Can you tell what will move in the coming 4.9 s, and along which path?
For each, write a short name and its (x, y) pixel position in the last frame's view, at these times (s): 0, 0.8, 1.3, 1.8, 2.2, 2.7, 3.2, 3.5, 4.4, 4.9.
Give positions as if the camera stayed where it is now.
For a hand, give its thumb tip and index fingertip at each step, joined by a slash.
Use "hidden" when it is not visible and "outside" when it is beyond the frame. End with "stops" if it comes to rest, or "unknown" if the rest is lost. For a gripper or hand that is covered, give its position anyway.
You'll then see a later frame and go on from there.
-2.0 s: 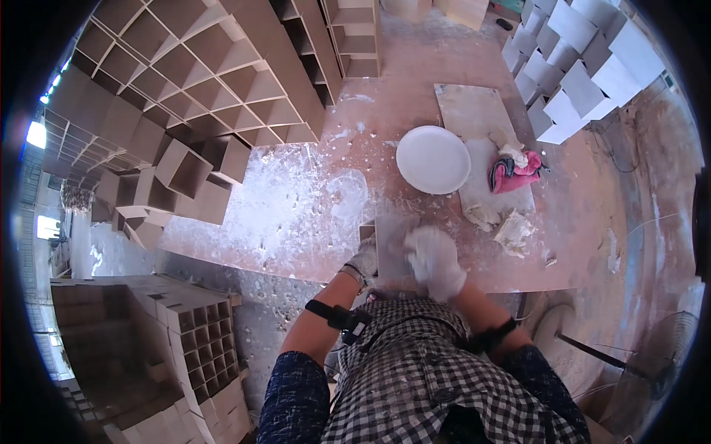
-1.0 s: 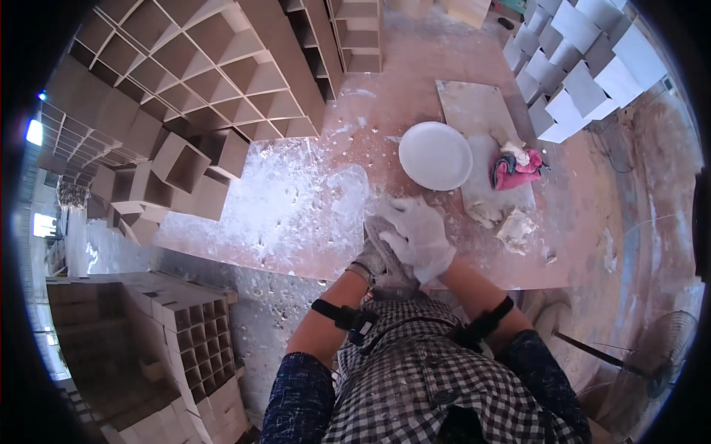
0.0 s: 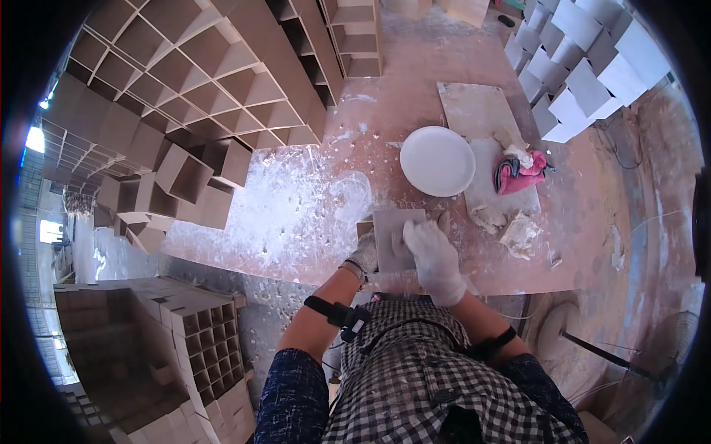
white-coated wooden box: (394, 240) (393, 241) (398, 248) (401, 238) (381, 244) (393, 217) (394, 167) (474, 53) hidden hidden
grey wiping rag: (416, 235) (437, 240) (456, 263) (436, 275) (389, 229) (493, 283) (458, 256) (534, 268) (579, 252) (571, 250)
left hand: (390, 223)/(398, 220) (388, 234)/(392, 223) (405, 242)/(414, 235) (395, 229)/(402, 225) (399, 234)/(402, 224) (403, 211)/(405, 190) (426, 163)/(421, 149) (521, 31)/(513, 14) unknown
right hand: (414, 252)/(412, 225) (432, 254)/(424, 236) (438, 277)/(433, 258) (430, 284)/(423, 263) (402, 241)/(392, 221) (481, 284)/(483, 265) (440, 252)/(444, 234) (510, 263)/(510, 251) (560, 249)/(563, 239) (553, 242)/(552, 236)

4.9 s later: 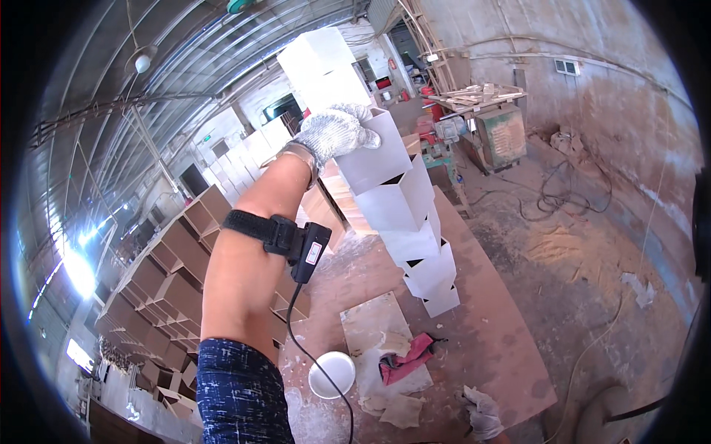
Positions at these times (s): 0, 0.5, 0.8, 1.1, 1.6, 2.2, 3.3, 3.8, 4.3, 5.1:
brown wooden box: (172, 291) (172, 291) (172, 291) (172, 291) (172, 291) (172, 291) (172, 318) (283, 416) (297, 427) (291, 427)
grey wiping rag: (473, 402) (473, 399) (473, 365) (471, 378) (464, 375) stops
cream paste-soaked rag: (374, 404) (374, 404) (374, 404) (374, 404) (374, 404) (374, 404) (382, 402) (359, 398) (301, 417) (301, 414)
left hand: (376, 144)/(367, 130) (383, 136)/(372, 118) (322, 218)/(324, 196) (315, 396)/(321, 390) (252, 392)/(251, 381) (184, 323)/(176, 314) (185, 343)/(181, 330) (266, 422)/(284, 419) (287, 433)/(303, 429) (277, 427)/(301, 427)
right hand: (466, 398)/(461, 394) (466, 399)/(464, 389) (455, 373)/(457, 356) (444, 389)/(453, 367) (402, 411)/(412, 391) (418, 412)/(440, 387) (387, 410)/(391, 391) (366, 401)/(369, 393) (310, 425)/(306, 418) (309, 423)/(308, 417)

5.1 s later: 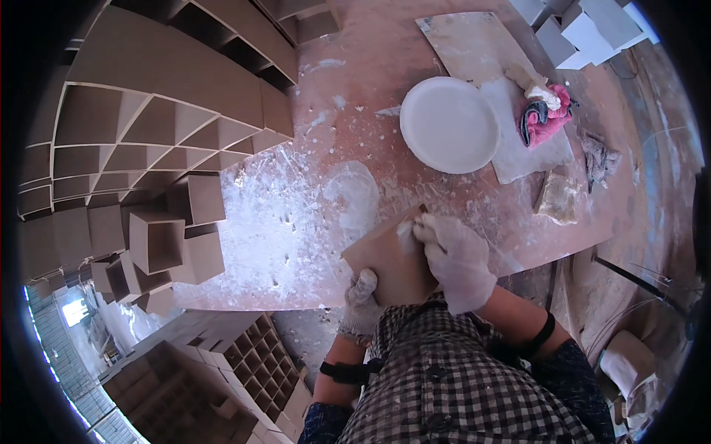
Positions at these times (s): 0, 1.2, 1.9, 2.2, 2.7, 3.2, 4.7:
cream paste-soaked rag: (420, 226) (429, 236) (416, 216) (391, 268) (389, 242) (400, 296) (403, 298)
left hand: (368, 272)/(386, 246) (360, 276)/(372, 255) (359, 278)/(371, 256) (356, 279)/(373, 256) (354, 280)/(370, 257) (353, 277)/(364, 253) (351, 264)/(361, 241)
right hand: (429, 239)/(424, 227) (439, 254)/(431, 242) (424, 228)/(415, 212) (412, 274)/(396, 268) (403, 249)/(391, 236) (425, 295)/(416, 300) (421, 296)/(408, 296)

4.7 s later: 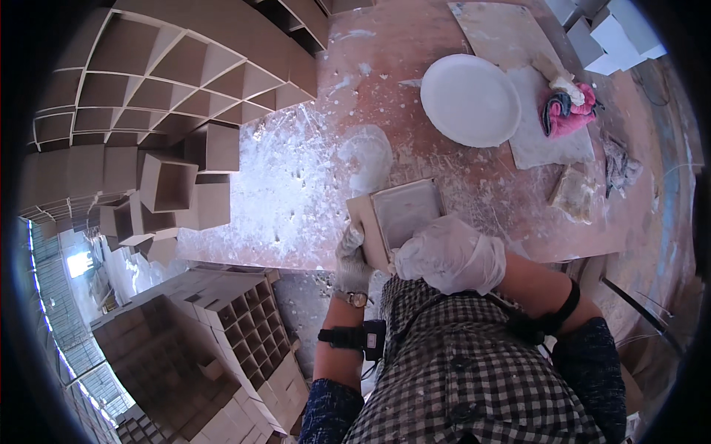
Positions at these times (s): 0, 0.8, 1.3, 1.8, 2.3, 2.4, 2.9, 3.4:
brown wooden box: (398, 224) (400, 224) (401, 226) (400, 211) (388, 223) (384, 217) stops
cream paste-soaked rag: (400, 262) (434, 244) (419, 252) (419, 234) (395, 266) (392, 252) (377, 259) (379, 254)
left hand: (354, 226)/(367, 208) (356, 221)/(370, 203) (356, 221)/(369, 203) (350, 253)/(368, 235) (330, 228)/(356, 206) (329, 224)/(356, 202) (328, 218)/(357, 197) (326, 216)/(353, 199)
right hand: (419, 267)/(406, 264) (446, 255)/(441, 249) (430, 271)/(425, 260) (421, 260)/(413, 239) (412, 267)/(409, 262) (409, 253)/(406, 248) (395, 256)/(390, 256) (401, 255)/(401, 253)

